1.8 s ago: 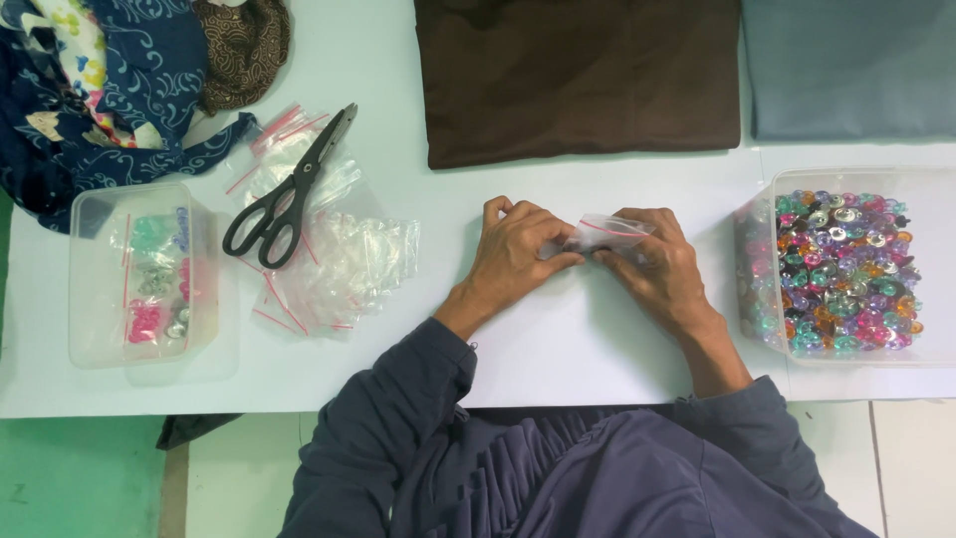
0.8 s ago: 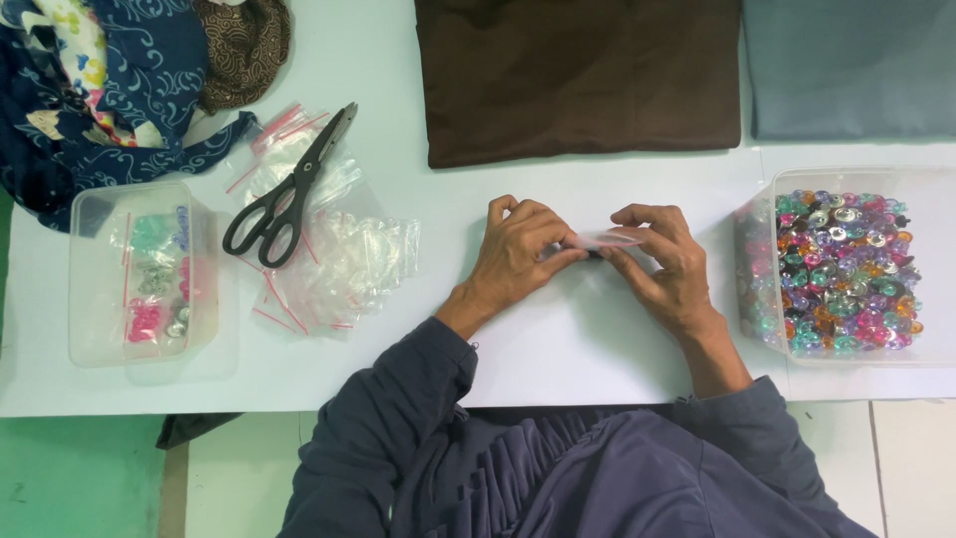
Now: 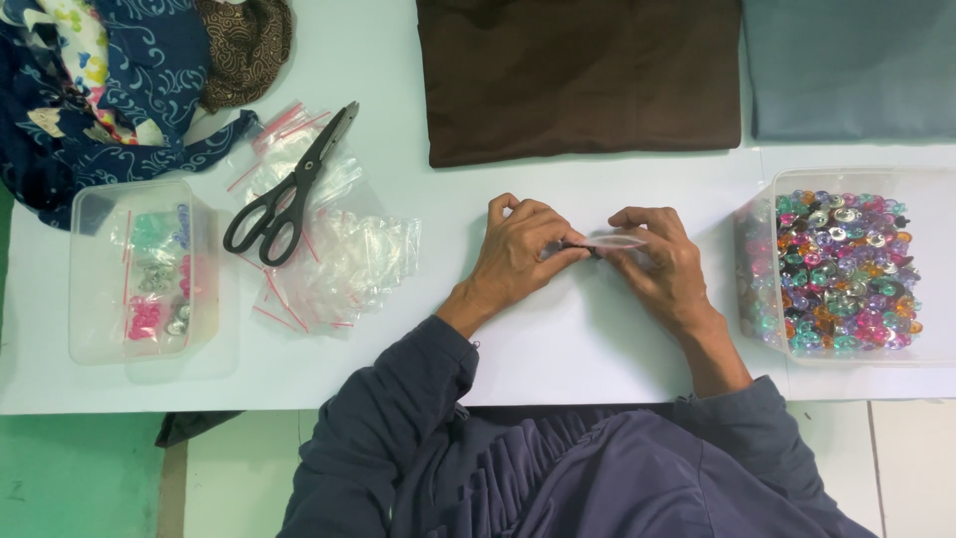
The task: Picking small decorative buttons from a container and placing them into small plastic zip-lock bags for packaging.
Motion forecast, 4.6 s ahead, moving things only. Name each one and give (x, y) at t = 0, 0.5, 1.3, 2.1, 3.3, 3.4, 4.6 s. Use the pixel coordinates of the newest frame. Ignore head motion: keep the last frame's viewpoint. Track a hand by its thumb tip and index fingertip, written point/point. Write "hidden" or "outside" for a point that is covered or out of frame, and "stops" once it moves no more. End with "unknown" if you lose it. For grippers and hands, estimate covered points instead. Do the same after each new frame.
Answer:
left hand: (587, 254)/(579, 245) (584, 267)/(576, 239) (585, 267)/(583, 234) (584, 264)/(576, 250) (588, 271)/(581, 237) (578, 266)/(572, 245) (596, 280)/(585, 260)

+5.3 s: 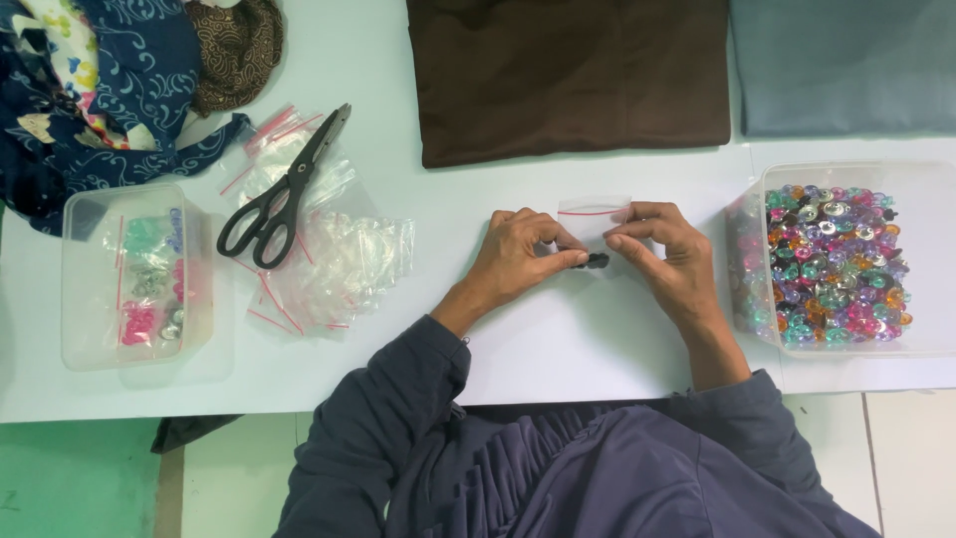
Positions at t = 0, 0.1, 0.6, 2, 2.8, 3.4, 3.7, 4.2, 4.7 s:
left hand: (586, 260)/(579, 253) (586, 263)/(578, 254) (583, 261)/(576, 256) (581, 259)/(576, 250) (573, 259)/(564, 254) (576, 257)/(561, 256) (582, 264)/(575, 248) (567, 251)/(563, 245) (571, 257)/(563, 251)
right hand: (608, 241)/(611, 235) (603, 246)/(606, 232) (600, 251)/(604, 234) (590, 257)/(596, 249) (583, 262)/(592, 248) (587, 259)/(595, 252) (595, 255)/(602, 246) (599, 254)/(606, 248) (592, 265)/(599, 251)

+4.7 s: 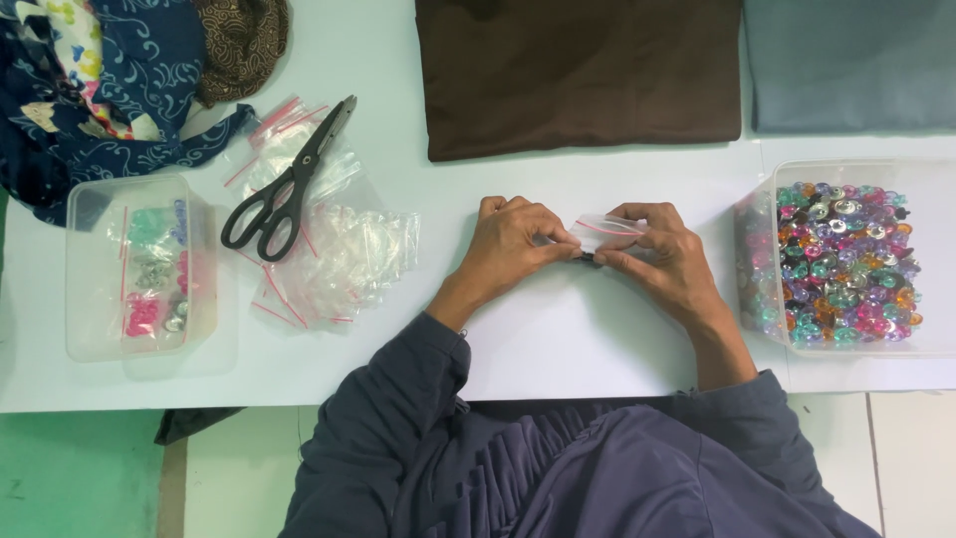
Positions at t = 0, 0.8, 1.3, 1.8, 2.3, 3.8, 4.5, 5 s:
left hand: (579, 252)/(570, 247) (591, 259)/(574, 256) (597, 268)/(584, 259) (598, 286)/(585, 273) (595, 253)/(588, 247) (605, 260)/(600, 253) (606, 255)/(601, 250) (611, 264)/(602, 252)
right hand: (599, 261)/(606, 247) (590, 263)/(598, 249) (606, 259)/(612, 239) (611, 251)/(614, 240) (608, 252)/(615, 240) (608, 263)/(610, 248) (586, 272)/(592, 254) (579, 276)/(589, 266)

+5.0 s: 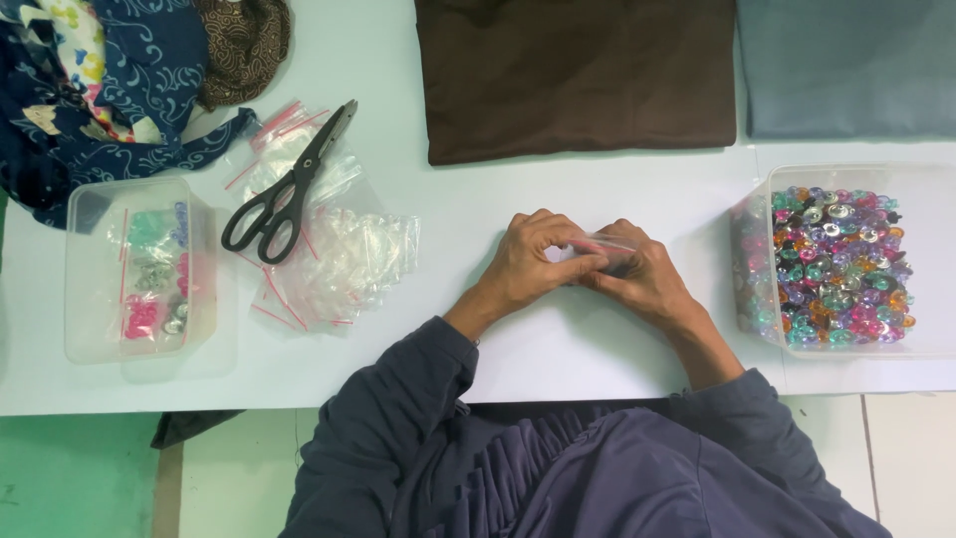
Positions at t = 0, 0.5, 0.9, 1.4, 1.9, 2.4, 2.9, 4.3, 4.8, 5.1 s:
left hand: (606, 267)/(597, 255) (596, 254)/(586, 247) (596, 259)/(585, 253) (596, 261)/(585, 254) (588, 254)/(577, 251) (583, 265)/(576, 251) (587, 272)/(579, 259) (584, 258)/(572, 257) (589, 274)/(583, 266) (593, 258)/(583, 253)
right hand: (574, 279)/(584, 269) (586, 271)/(597, 265) (571, 276)/(583, 267) (574, 273)/(584, 260) (597, 261)/(603, 254) (608, 255)/(614, 247) (598, 258)/(602, 252) (602, 260)/(615, 254) (615, 253)/(622, 243) (610, 255)/(617, 245)

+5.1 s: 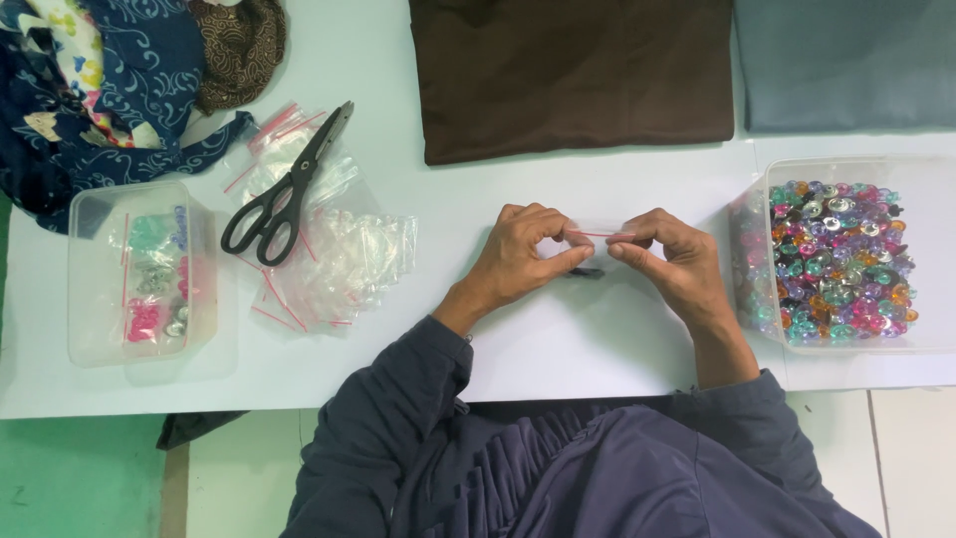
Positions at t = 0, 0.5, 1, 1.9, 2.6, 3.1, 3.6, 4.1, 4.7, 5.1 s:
left hand: (591, 254)/(581, 249) (590, 248)/(585, 228) (579, 235)/(580, 227) (581, 236)/(580, 232) (597, 254)/(593, 228) (600, 256)/(598, 245) (603, 258)/(601, 249) (606, 259)/(603, 250) (594, 246)/(587, 242) (589, 242)/(585, 237)
right hand: (608, 251)/(615, 241) (620, 241)/(624, 235) (623, 240)/(626, 232) (622, 244)/(624, 232) (588, 262)/(592, 255) (584, 269)/(588, 257) (580, 269)/(586, 256) (566, 272)/(577, 257) (586, 262)/(587, 259) (589, 262)/(594, 264)

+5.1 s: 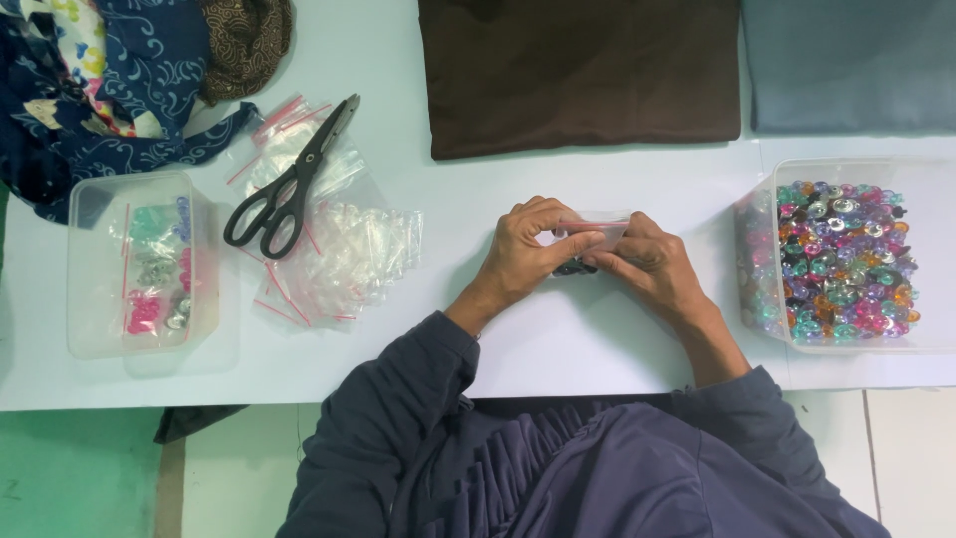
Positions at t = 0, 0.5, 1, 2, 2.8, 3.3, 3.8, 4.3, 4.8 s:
small zip-lock bag of black buttons: (592, 244) (608, 236) (605, 235) (610, 245) (606, 246) (585, 258) (412, 322) (111, 308) (107, 304)
left hand: (597, 239)/(592, 235) (600, 252)/(596, 245) (603, 243)/(604, 226) (611, 250)/(612, 244) (592, 224)/(595, 224) (578, 227)/(575, 224) (350, 316)/(351, 307) (12, 338)/(27, 340) (48, 339)/(56, 347)
right hand: (595, 260)/(599, 263) (608, 247)/(611, 249) (623, 241)/(627, 237) (621, 248)/(621, 242) (577, 267)/(576, 264) (554, 280)/(557, 276) (436, 347)/(425, 335) (169, 300)/(151, 257) (140, 273)/(120, 252)

